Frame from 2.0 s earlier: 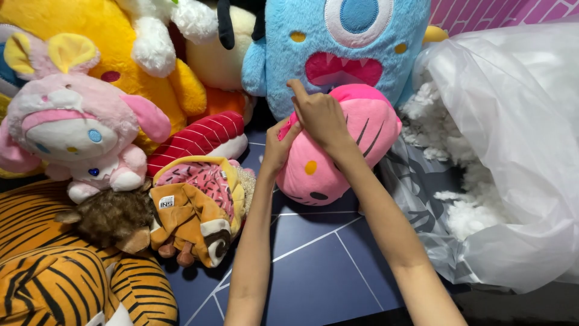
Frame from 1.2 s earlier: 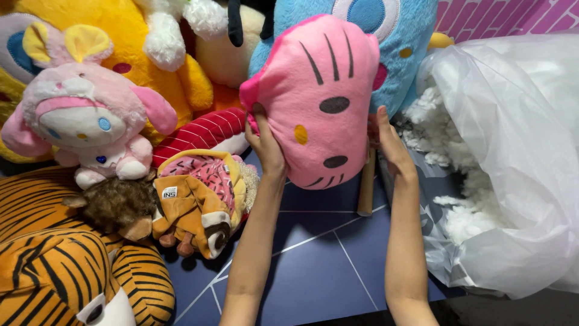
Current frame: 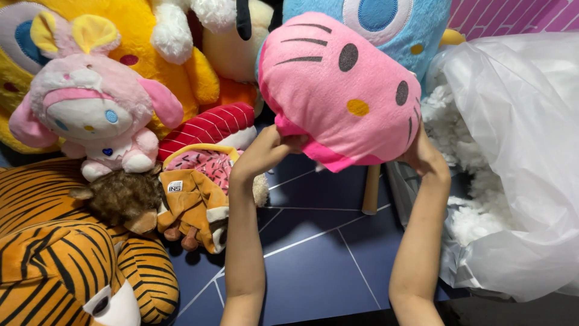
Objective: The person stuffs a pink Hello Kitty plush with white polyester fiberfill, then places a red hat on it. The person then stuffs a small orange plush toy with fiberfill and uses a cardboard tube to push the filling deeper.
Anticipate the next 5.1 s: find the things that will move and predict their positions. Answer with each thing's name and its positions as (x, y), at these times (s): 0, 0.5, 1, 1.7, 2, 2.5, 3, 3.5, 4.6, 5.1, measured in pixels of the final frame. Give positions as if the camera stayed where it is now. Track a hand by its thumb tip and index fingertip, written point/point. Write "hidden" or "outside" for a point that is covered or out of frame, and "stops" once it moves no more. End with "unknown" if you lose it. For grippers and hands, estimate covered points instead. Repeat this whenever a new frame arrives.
pink Hello Kitty plush: (338, 92) (314, 136) (308, 132) (312, 134) (313, 132) (313, 132) (313, 138) (313, 138) (306, 141) (307, 140)
left hand: (300, 144)/(309, 132) (310, 124)/(301, 138) (302, 132)/(299, 129) (282, 128)/(278, 109) (284, 122)/(281, 107) (281, 119)/(279, 108) (277, 133)/(281, 110) (280, 121)/(283, 111) (304, 140)/(296, 93) (309, 140)/(305, 103)
right hand: (422, 108)/(395, 112) (375, 116)/(370, 128) (359, 143)/(371, 135) (359, 162)/(359, 163) (289, 200)/(281, 190) (268, 181)/(265, 171) (308, 133)/(303, 131) (285, 148)/(287, 131) (320, 163)/(328, 113) (329, 143)/(330, 125)

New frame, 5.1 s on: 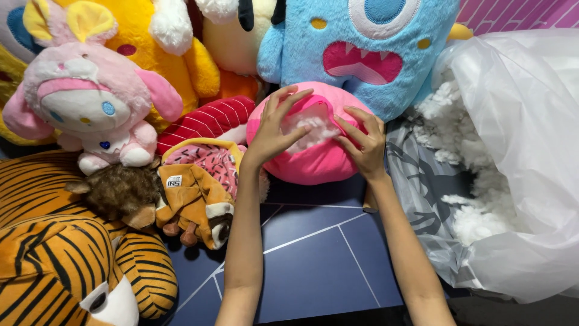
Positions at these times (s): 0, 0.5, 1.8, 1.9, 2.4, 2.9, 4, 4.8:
left hand: (314, 132)/(311, 94) (338, 157)/(317, 127) (280, 127)/(282, 109) (282, 127)/(283, 111) (280, 125)/(277, 121) (284, 131)/(285, 123) (290, 162)/(267, 130) (324, 138)/(319, 136)
right hand: (334, 137)/(335, 118) (350, 125)/(344, 115) (368, 124)/(356, 123) (363, 124)/(353, 122) (295, 152)/(288, 147) (292, 147)/(288, 141) (354, 128)/(362, 134) (338, 143)/(349, 129)

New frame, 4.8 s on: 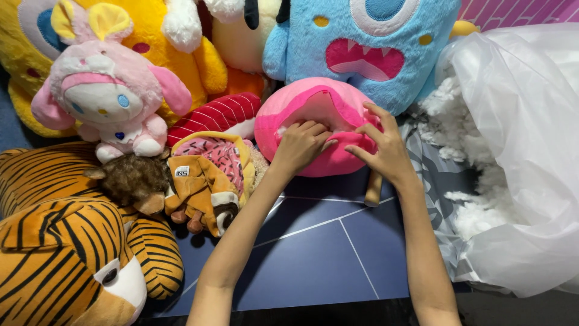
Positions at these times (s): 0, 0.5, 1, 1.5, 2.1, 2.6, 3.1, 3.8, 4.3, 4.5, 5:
pink Hello Kitty plush: (317, 128) (320, 126) (320, 126) (323, 131) (325, 134) (325, 132) (322, 132) (319, 133) (321, 134) (325, 134) (317, 143)
left hand: (333, 141)/(327, 139) (327, 128)/(330, 127) (345, 120)/(335, 122) (333, 125)/(333, 125) (328, 131)/(326, 120) (313, 163)/(307, 138) (310, 148)/(296, 136) (334, 145)/(325, 122) (315, 140)/(311, 137) (302, 136)/(289, 116) (298, 124)/(293, 130)
right hand: (346, 145)/(357, 132) (347, 129)/(347, 127) (351, 127)/(354, 127) (349, 130)/(349, 121) (337, 130)/(334, 125) (345, 123)/(343, 118) (364, 113)/(363, 109) (352, 117)/(350, 113) (352, 120)/(350, 115) (352, 120)/(350, 116) (345, 130)/(343, 126)

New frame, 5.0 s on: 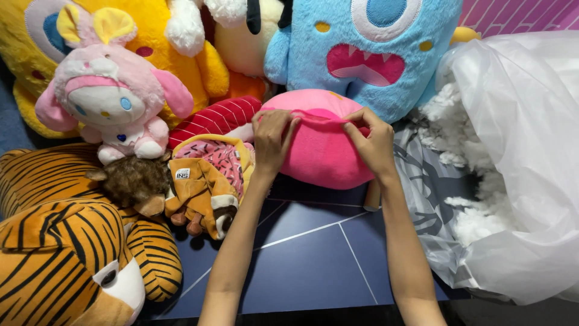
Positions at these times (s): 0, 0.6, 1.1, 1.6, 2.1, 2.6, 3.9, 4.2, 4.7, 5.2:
pink Hello Kitty plush: (318, 138) (314, 166) (316, 167) (307, 160) (308, 161) (320, 178) (332, 156) (333, 157) (334, 162) (333, 161)
left hand: (300, 118)/(295, 124) (310, 103)/(305, 109) (320, 114)/(318, 108) (343, 174)/(319, 133) (313, 152)/(322, 137) (311, 145)/(321, 142) (307, 132)/(309, 112) (315, 127)/(309, 131) (295, 118)/(290, 141) (292, 131)/(288, 119)
right hand: (346, 125)/(344, 121) (320, 140)/(320, 142) (323, 139)/(322, 138) (326, 135)/(327, 132) (320, 140)/(322, 136) (353, 138)/(344, 141) (385, 110)/(391, 142) (364, 113)/(373, 142) (365, 113)/(372, 138) (355, 127)/(354, 121)

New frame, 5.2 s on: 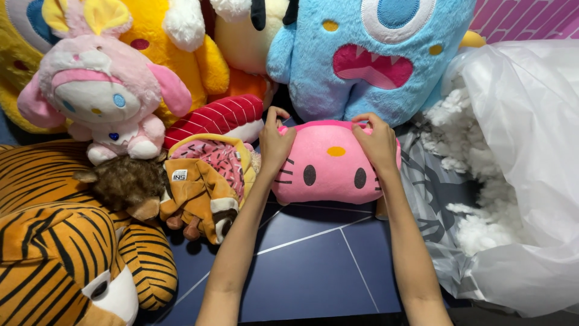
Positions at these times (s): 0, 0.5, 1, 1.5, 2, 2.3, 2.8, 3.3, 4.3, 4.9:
pink Hello Kitty plush: (330, 163) (332, 163) (332, 165) (332, 163) (331, 172) (333, 171) (335, 168) (339, 165) (342, 155) (346, 103)
left hand: (289, 130)/(286, 118) (295, 139)/(316, 128) (324, 143)/(305, 148) (318, 138)/(306, 141) (309, 135)/(301, 147) (309, 129)/(299, 144) (318, 127)/(305, 142) (320, 124)/(313, 126) (302, 123)/(308, 119) (273, 113)/(278, 112)
right hand: (354, 128)/(353, 122) (360, 132)/(356, 119) (346, 125)/(351, 137) (344, 128)/(356, 138) (350, 125)/(357, 144) (354, 119)/(363, 143) (351, 117)/(364, 143) (355, 115)/(365, 137) (429, 128)/(416, 123) (371, 146)/(337, 161)

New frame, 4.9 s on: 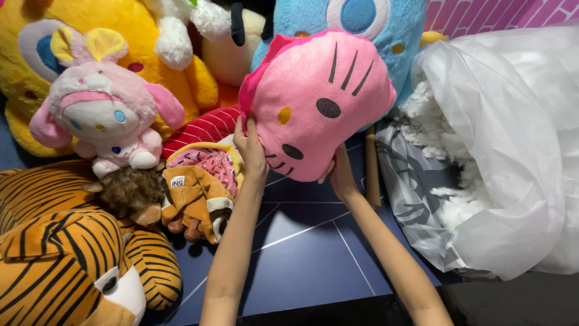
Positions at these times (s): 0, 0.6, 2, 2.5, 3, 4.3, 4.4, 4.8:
pink Hello Kitty plush: (315, 101) (304, 117) (294, 129) (291, 128) (285, 134) (277, 134) (279, 135) (281, 136)
left hand: (251, 115)/(255, 113) (285, 152)/(289, 149) (262, 111)/(247, 93) (255, 123)/(219, 93) (245, 111)/(225, 120) (285, 154)/(272, 110) (285, 154)/(273, 110) (279, 145)/(273, 113)
right hand: (343, 138)/(316, 155) (331, 131)/(346, 97) (337, 116)/(349, 93) (329, 129)/(353, 112) (317, 103)/(332, 91) (282, 168)/(286, 135) (288, 166)/(294, 132) (300, 160)/(308, 126)

